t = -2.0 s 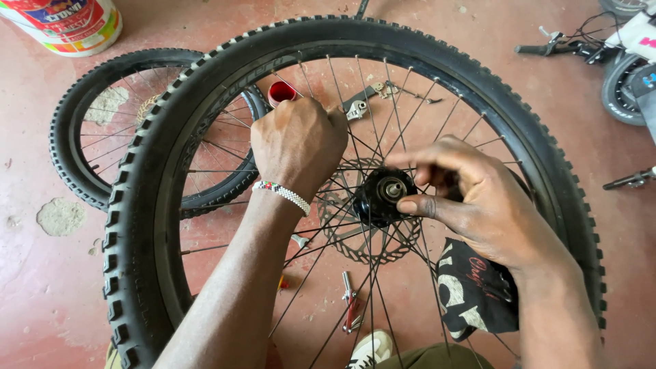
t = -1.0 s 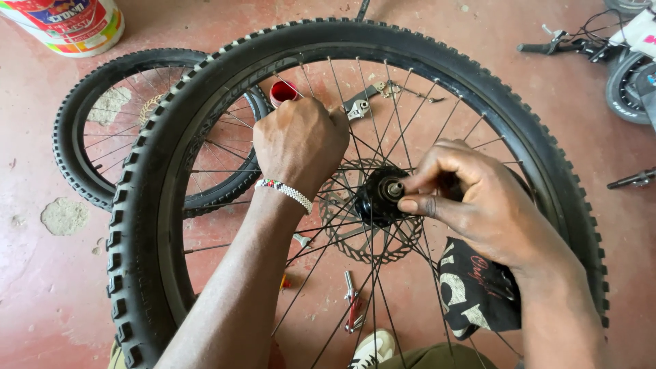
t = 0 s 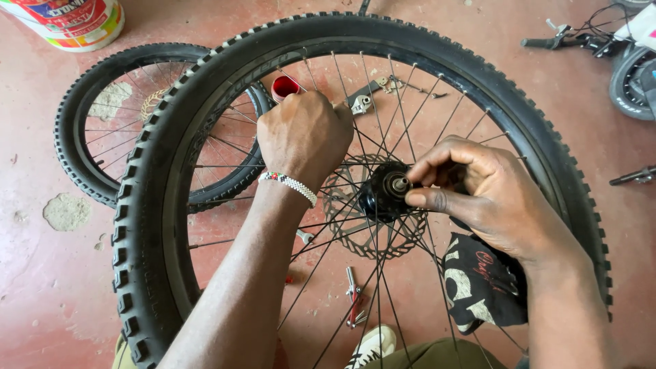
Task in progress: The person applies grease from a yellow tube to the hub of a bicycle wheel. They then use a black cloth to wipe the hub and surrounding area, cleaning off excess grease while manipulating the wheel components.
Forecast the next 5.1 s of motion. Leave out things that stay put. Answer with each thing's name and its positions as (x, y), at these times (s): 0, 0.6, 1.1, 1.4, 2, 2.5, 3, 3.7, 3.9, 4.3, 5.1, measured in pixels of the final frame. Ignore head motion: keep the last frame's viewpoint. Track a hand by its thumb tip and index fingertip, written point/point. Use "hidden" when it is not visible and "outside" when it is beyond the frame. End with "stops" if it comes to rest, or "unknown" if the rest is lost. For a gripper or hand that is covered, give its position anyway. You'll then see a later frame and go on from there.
black printed cloth: (486, 280) (486, 280) (486, 280) (486, 280) (500, 248) (469, 213) (459, 214) (525, 215) (463, 250) (471, 237) (459, 254)
right hand: (416, 206)/(413, 182) (407, 200)/(408, 183) (403, 199)/(416, 195) (447, 198)/(443, 193) (466, 240)/(470, 249) (435, 190)/(437, 178) (423, 197)/(432, 191) outside/(538, 153) (433, 209)/(428, 185) (461, 177)/(464, 157) (417, 207)/(413, 195)

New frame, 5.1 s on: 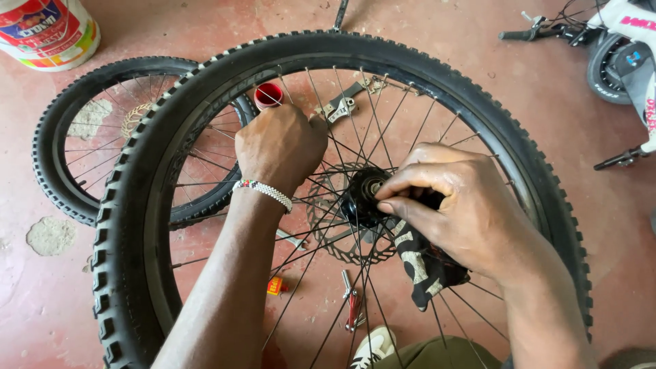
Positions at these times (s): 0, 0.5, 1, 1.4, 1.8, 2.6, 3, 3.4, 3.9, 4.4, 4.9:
black printed cloth: (430, 256) (432, 257) (438, 254) (440, 254) (432, 271) stops
right hand: (391, 212)/(385, 200) (397, 211)/(395, 203) (428, 232)/(418, 204) (425, 284)/(444, 296) (387, 196)/(390, 189) (387, 200)/(385, 192) (386, 202)/(381, 185) (392, 199)/(379, 188) (387, 200)/(375, 188) (372, 203)/(382, 197) (368, 204)/(396, 203)

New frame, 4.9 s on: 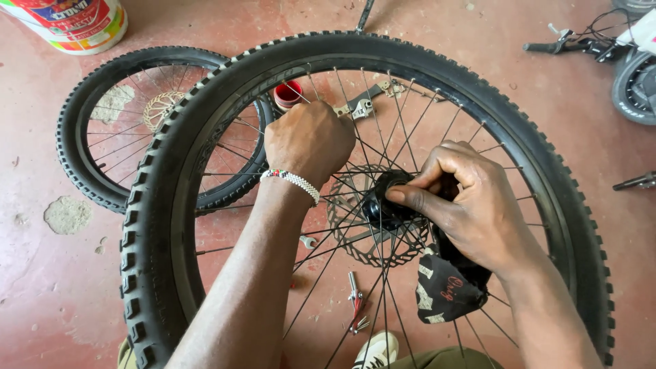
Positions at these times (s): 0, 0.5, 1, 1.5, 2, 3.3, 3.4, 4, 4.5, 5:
right hand: (394, 201)/(423, 202) (406, 202)/(407, 193) (412, 198)/(410, 186) (405, 197)/(406, 184) (421, 203)/(409, 185) (410, 213)/(406, 164) (411, 210)/(407, 189) (421, 195)/(407, 188) (412, 200)/(413, 190) (410, 204)/(420, 193)

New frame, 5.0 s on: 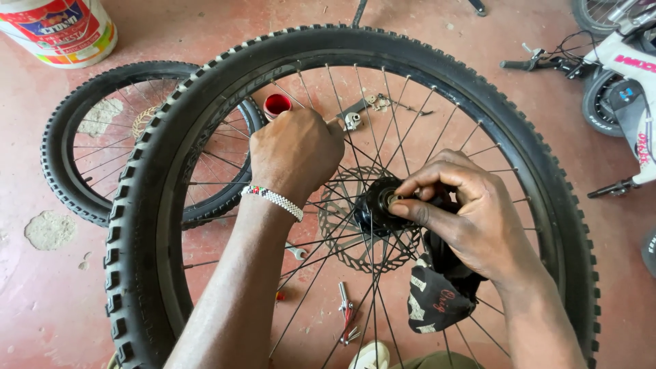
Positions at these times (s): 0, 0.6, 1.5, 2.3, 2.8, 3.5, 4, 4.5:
right hand: (394, 214)/(402, 203) (400, 207)/(393, 196) (398, 223)/(406, 211) (400, 223)/(390, 179) (391, 210)/(392, 202) (397, 207)/(389, 196) (392, 210)/(398, 202) (396, 210)/(396, 200)

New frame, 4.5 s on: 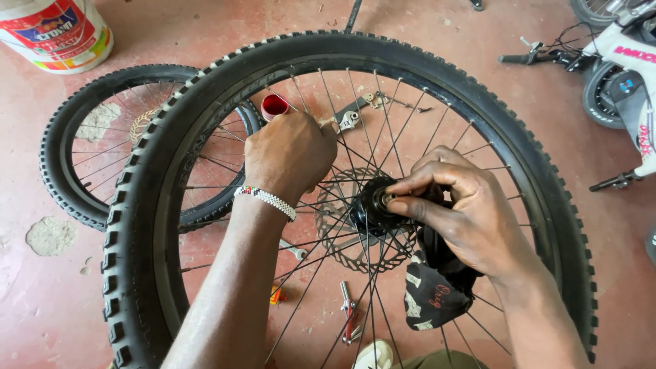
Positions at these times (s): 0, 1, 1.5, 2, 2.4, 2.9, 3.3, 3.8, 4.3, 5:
left hand: (325, 123)/(308, 161) (329, 124)/(310, 161) (328, 124)/(310, 165) (327, 126)/(306, 164) (332, 126)/(307, 159) (331, 118)/(311, 164) (333, 118)/(308, 160) (323, 120)/(297, 166) (323, 118)/(296, 169) (327, 130)/(304, 160)
right hand: (394, 210)/(394, 200) (397, 206)/(388, 196) (394, 212)/(389, 199) (392, 213)/(393, 201) (398, 215)/(402, 198) (529, 191)/(504, 177) (460, 294)/(486, 253) (513, 291)/(531, 240) (541, 239)/(534, 196) (500, 174)/(489, 140)

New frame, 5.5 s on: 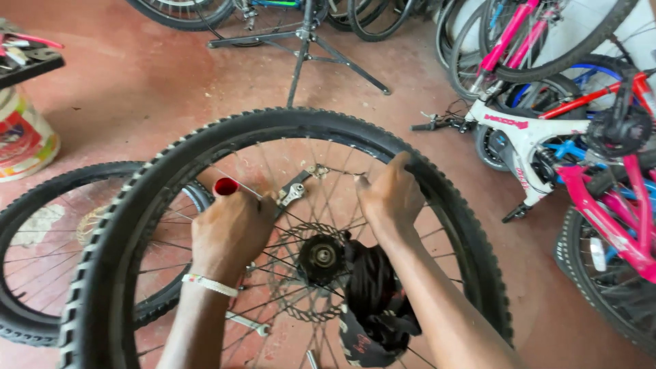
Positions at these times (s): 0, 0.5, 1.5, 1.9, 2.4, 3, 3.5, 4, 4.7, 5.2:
large bicycle wheel with knobby tire and black hub: (319, 260) (326, 264) (326, 264) (323, 265) (324, 279) (325, 278) (309, 286) (298, 282) (307, 278) (312, 272)
left hand: (273, 199)/(241, 215) (273, 198)/(260, 226) (276, 205)/(271, 226) (304, 211)/(283, 231) (296, 221)/(290, 219) (290, 219)/(281, 229) (287, 196)/(274, 252) (267, 205)/(283, 214) (282, 212)/(287, 217) (302, 235)/(281, 255)
right hand: (360, 178)/(401, 165) (323, 150)/(361, 148) (254, 170)/(269, 188) (203, 186)/(226, 177) (181, 259)/(212, 230) (264, 289)/(261, 228) (241, 306)/(239, 279) (207, 324)/(191, 297) outside outside

